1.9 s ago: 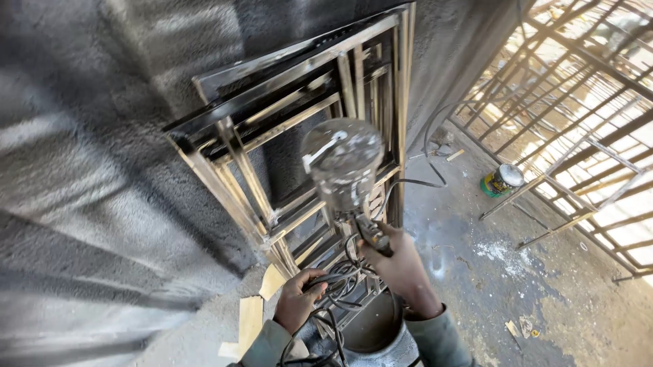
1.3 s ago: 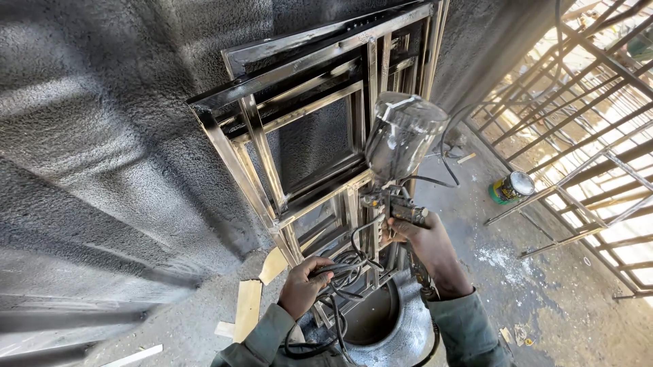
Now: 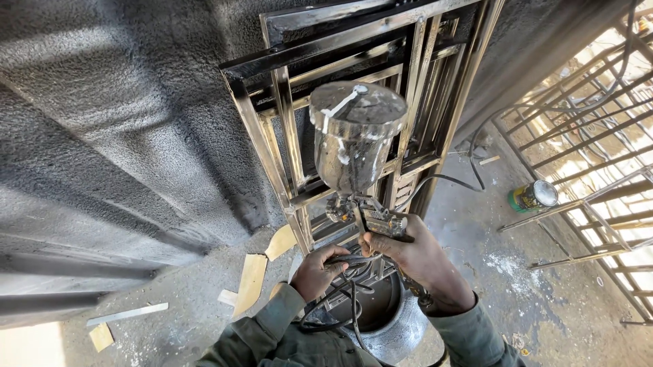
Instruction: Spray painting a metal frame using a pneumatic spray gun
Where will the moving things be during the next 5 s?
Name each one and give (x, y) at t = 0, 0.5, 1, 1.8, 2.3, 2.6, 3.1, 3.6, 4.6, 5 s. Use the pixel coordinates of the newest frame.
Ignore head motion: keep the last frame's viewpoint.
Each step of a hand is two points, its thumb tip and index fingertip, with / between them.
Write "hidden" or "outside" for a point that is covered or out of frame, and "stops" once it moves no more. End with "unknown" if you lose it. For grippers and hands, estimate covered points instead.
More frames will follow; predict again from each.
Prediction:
metal spray gun with paint cup: (357, 178) (376, 166) (447, 106) (375, 179) (414, 157) (408, 157) (421, 137) (392, 182) (394, 124) (367, 164)
coiled black air hose: (352, 269) (355, 266) (354, 259) (352, 259) (349, 260) (350, 258) (350, 262) (357, 284) (348, 290) (345, 294)
left hand: (348, 265)/(350, 254) (348, 263)/(350, 253) (341, 258)/(346, 250) (340, 256)/(345, 248) (335, 254)/(339, 246) (338, 256)/(341, 248) (333, 259)/(336, 250) (338, 283)/(341, 274) (331, 302)/(333, 293) (327, 299)/(326, 290)
right hand: (361, 238)/(365, 245) (373, 222)/(378, 235) (397, 189)/(387, 166) (375, 231)/(378, 246) (387, 223)/(378, 207) (389, 231)/(391, 208) (385, 213)/(376, 194) (383, 252)/(377, 240) (357, 215)/(351, 190) (353, 233)/(349, 229)

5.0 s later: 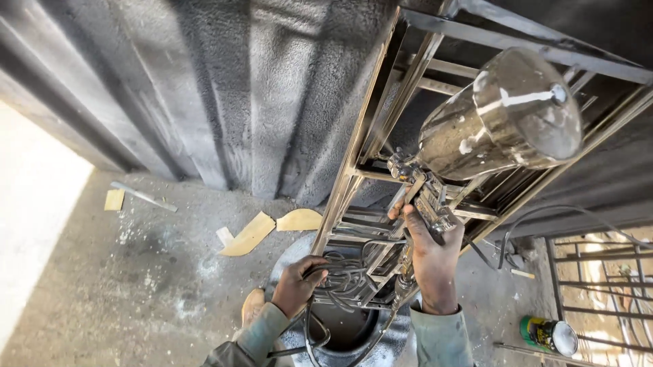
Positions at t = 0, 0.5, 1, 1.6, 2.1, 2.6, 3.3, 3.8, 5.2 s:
metal spray gun with paint cup: (459, 151) (417, 195) (448, 179) (450, 211) (510, 228) (512, 243) (529, 248) (510, 243) (516, 253)
coiled black air hose: (343, 277) (355, 299) (347, 294) (347, 295) (349, 292) (350, 293) (348, 292) (355, 296) (351, 301)
left hand: (326, 271)/(328, 264) (337, 297)/(339, 287) (331, 287)/(332, 278) (327, 287)/(334, 278) (332, 289)/(335, 281) (332, 291)/(335, 283) (330, 292)/(331, 284) (333, 289)/(337, 283) (328, 296)/(333, 290)
right hand: (407, 205)/(405, 200) (392, 241)/(388, 239) (403, 228)/(403, 213) (411, 249)/(416, 242) (459, 264)/(475, 278) (457, 274)/(456, 268) (470, 272)/(468, 279) (452, 276)/(454, 275) (461, 287)/(463, 276)

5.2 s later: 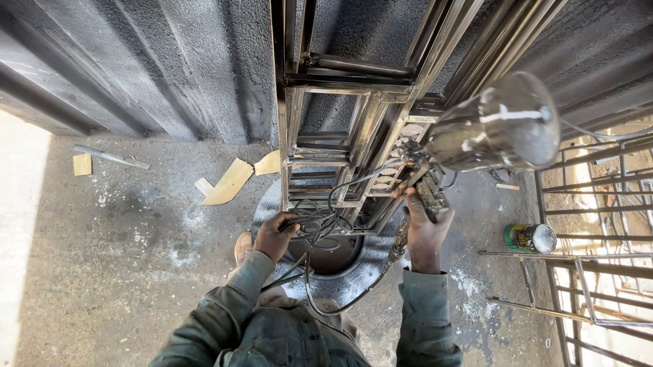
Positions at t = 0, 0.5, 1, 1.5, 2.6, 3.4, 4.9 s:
metal spray gun with paint cup: (461, 145) (414, 164) (476, 152) (441, 172) (501, 154) (518, 98) (456, 102)
left hand: (294, 222)/(299, 216) (293, 225)/(297, 219) (294, 226)/(298, 220) (297, 231)/(301, 225) (299, 229)/(303, 222) (309, 231)/(310, 220) (292, 225)/(295, 217)
right hand: (407, 188)/(410, 178) (384, 211)/(384, 208) (423, 190)/(425, 188) (402, 209)/(402, 207) (444, 189)/(443, 191) (477, 154)/(473, 153) (417, 168)/(417, 161)

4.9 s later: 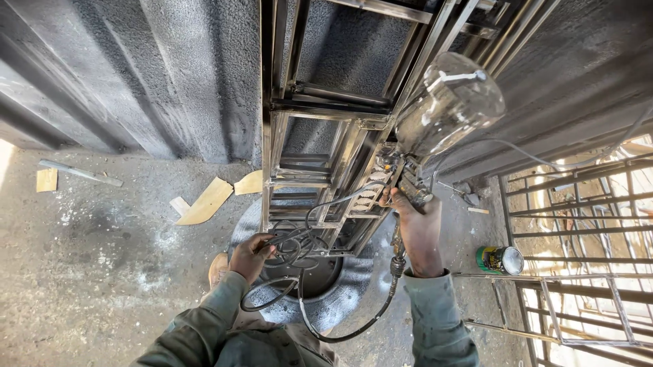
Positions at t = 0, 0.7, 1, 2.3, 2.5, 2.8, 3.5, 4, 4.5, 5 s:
metal spray gun with paint cup: (426, 131) (306, 164) (300, 147) (291, 180) (292, 180) (297, 161) (300, 158) (281, 156) (259, 167) (264, 173)
coiled black air hose: (293, 246) (286, 246) (285, 246) (283, 250) (283, 250) (282, 248) (283, 248) (283, 250) (278, 252) (279, 255)
left hand: (271, 245)/(274, 237) (263, 250)/(265, 242) (260, 252)/(262, 243) (261, 259)/(262, 248) stops
right hand: (393, 190)/(393, 184) (321, 219)/(334, 197) (321, 209)/(335, 177) (308, 230)/(320, 209) (307, 232)/(320, 211) (312, 217)/(327, 193) (316, 217)/(331, 189) (303, 208)/(315, 180) (289, 209)/(294, 179) (295, 206)/(299, 181)

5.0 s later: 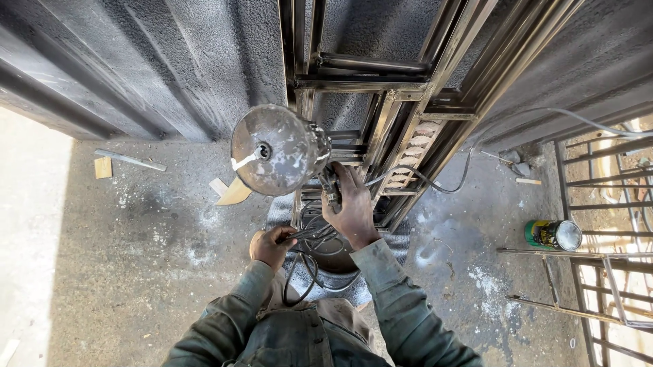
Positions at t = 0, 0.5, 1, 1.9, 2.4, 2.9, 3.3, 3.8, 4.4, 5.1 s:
metal spray gun with paint cup: (291, 156) (288, 173) (285, 175) (326, 140) (372, 116) (355, 141) (354, 129) (378, 107) (340, 142) (359, 100)
right hand: (325, 190)/(327, 163) (323, 205)/(325, 180) (323, 211)/(321, 189) (330, 195)/(331, 179) (346, 173)/(344, 160) (343, 192)/(340, 186) (338, 185)/(336, 175) (339, 162)/(338, 149) (331, 193)/(329, 184) (331, 165)/(331, 154)

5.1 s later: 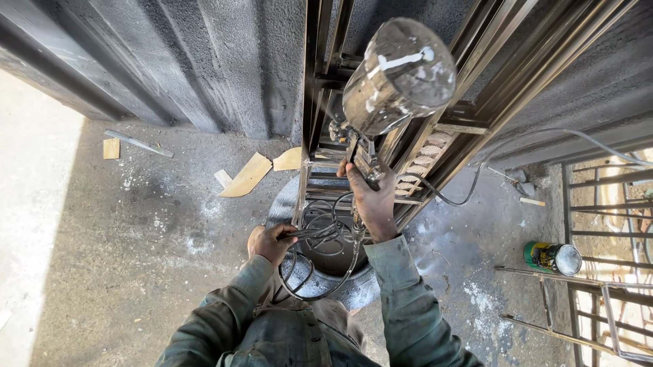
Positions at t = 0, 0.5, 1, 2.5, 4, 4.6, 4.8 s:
metal spray gun with paint cup: (380, 102) (430, 41) outside outside (442, 26) (460, 16) outside
right hand: (345, 164)/(346, 153) (374, 118)/(375, 104) (384, 85)/(384, 68) (366, 58)/(364, 40) (380, 114)/(381, 97) (392, 103)/(395, 79) (433, 80)/(434, 68)

